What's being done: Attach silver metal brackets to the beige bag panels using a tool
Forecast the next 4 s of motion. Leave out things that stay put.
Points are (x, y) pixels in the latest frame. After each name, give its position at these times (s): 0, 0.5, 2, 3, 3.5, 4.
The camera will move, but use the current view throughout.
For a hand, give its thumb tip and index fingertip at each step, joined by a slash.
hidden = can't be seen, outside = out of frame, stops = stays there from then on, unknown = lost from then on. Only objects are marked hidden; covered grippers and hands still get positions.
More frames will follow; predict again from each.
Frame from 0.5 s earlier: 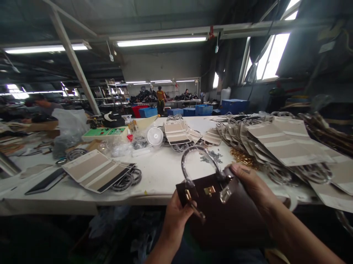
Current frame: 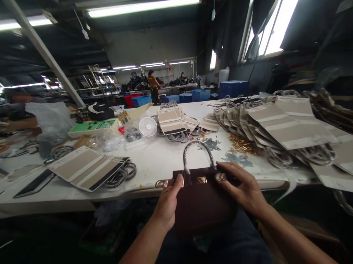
beige and dark brown bag panel with handles: (203, 202) (207, 199) (200, 186) (198, 179) (197, 174) (196, 173)
tape-wrapped hand tool: hidden hidden (220, 165) (210, 183) (198, 179) (197, 177)
right hand: (220, 178)/(217, 162) (230, 166)/(223, 164) (211, 164)/(213, 168) (212, 186)/(212, 180) (200, 184)/(197, 174) (197, 179)/(197, 174)

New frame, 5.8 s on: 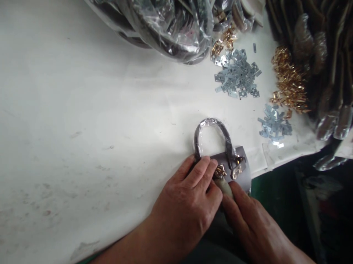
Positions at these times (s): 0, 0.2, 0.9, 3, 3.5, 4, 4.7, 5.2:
beige and dark brown bag panel with handles: (227, 176) (227, 172) (230, 171) hidden hidden hidden hidden (232, 240)
tape-wrapped hand tool: hidden (225, 189) (225, 188) hidden hidden hidden hidden (279, 191)

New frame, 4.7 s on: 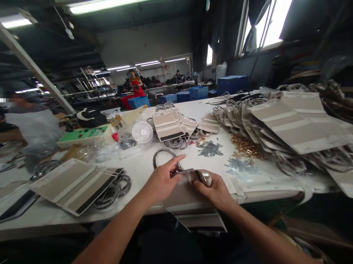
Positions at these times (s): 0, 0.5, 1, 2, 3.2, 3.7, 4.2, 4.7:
beige and dark brown bag panel with handles: (193, 202) (197, 215) (211, 224) (214, 216) (195, 198) (204, 197) (219, 233) (196, 221)
tape-wrapped hand tool: (205, 177) (210, 182) (199, 163) (201, 175) hidden (204, 184) (208, 211) (196, 192)
small silver metal bracket: hidden hidden hidden hidden hidden (182, 179) (187, 195) (186, 196)
left hand: (181, 176)/(185, 156) (195, 183)/(194, 169) (187, 186)/(182, 178) (185, 204)/(189, 192) (190, 206)/(191, 199) (192, 211)/(188, 198) (188, 212)/(189, 198) (190, 216)/(186, 200)
right hand: (195, 182)/(197, 185) (204, 187)/(207, 192) (199, 180)/(204, 179) (194, 178)/(198, 178) unknown

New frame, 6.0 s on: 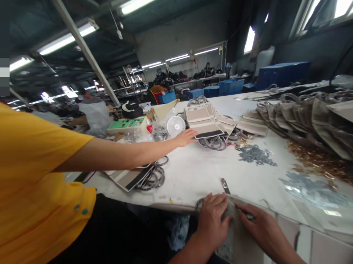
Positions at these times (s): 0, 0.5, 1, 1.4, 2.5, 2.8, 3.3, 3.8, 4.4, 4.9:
beige and dark brown bag panel with handles: (273, 238) (282, 229) (284, 259) (275, 237) (232, 220) (233, 224) (232, 209) (241, 239) (276, 253) (279, 258)
tape-wrapped hand tool: (248, 215) (249, 213) (264, 231) (254, 224) (244, 206) (242, 206) hidden hidden (269, 236) (272, 238)
small silver metal bracket: hidden hidden (228, 200) hidden hidden hidden hidden hidden (235, 201) (235, 203)
left hand: (230, 219)/(232, 202) (227, 219)/(231, 200) (228, 217)/(229, 197) (227, 218)/(228, 197) (236, 225)/(229, 212) (232, 211)/(227, 201) (235, 215)/(236, 204) (238, 215)/(237, 207) (233, 205)/(234, 203) (231, 205)/(233, 201)
right hand: (239, 213)/(231, 207) (238, 210)/(230, 205) (236, 203)/(228, 202) (234, 204)/(226, 203) stops

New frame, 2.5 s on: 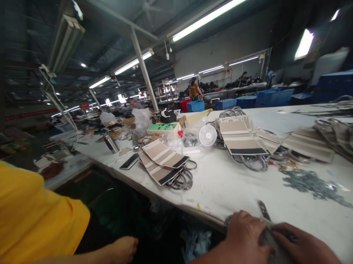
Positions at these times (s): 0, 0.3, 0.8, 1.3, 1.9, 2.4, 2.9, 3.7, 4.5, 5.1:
beige and dark brown bag panel with handles: (273, 248) (274, 252) (274, 235) outside outside outside outside outside outside outside
tape-wrapped hand tool: (291, 238) (289, 236) hidden hidden outside outside outside outside outside outside
left hand: (279, 255)/(269, 236) (275, 236)/(267, 223) (277, 242)/(280, 231) (283, 244)/(281, 234) (275, 231)/(277, 229) (273, 229)/(275, 226) (276, 231)/(277, 228) (274, 231)/(276, 231) (273, 228)/(277, 229) (271, 231)/(274, 222)

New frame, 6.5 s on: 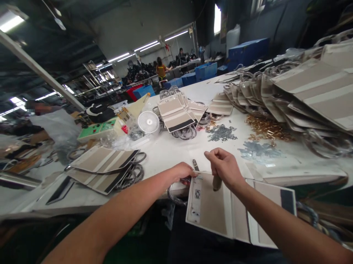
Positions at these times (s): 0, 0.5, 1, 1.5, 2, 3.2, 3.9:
beige and dark brown bag panel with handles: (236, 209) (232, 200) (227, 195) (228, 200) (229, 201) (225, 200) (221, 203)
tape-wrapped hand tool: (217, 177) (207, 167) (213, 156) (212, 157) (205, 163) (195, 166) (190, 169)
right hand: (205, 151)/(211, 161) (206, 158)/(211, 168) (207, 149)/(209, 145) (213, 161)/(213, 154) (203, 149)/(209, 158) (188, 159)/(196, 167) (185, 164)/(192, 172)

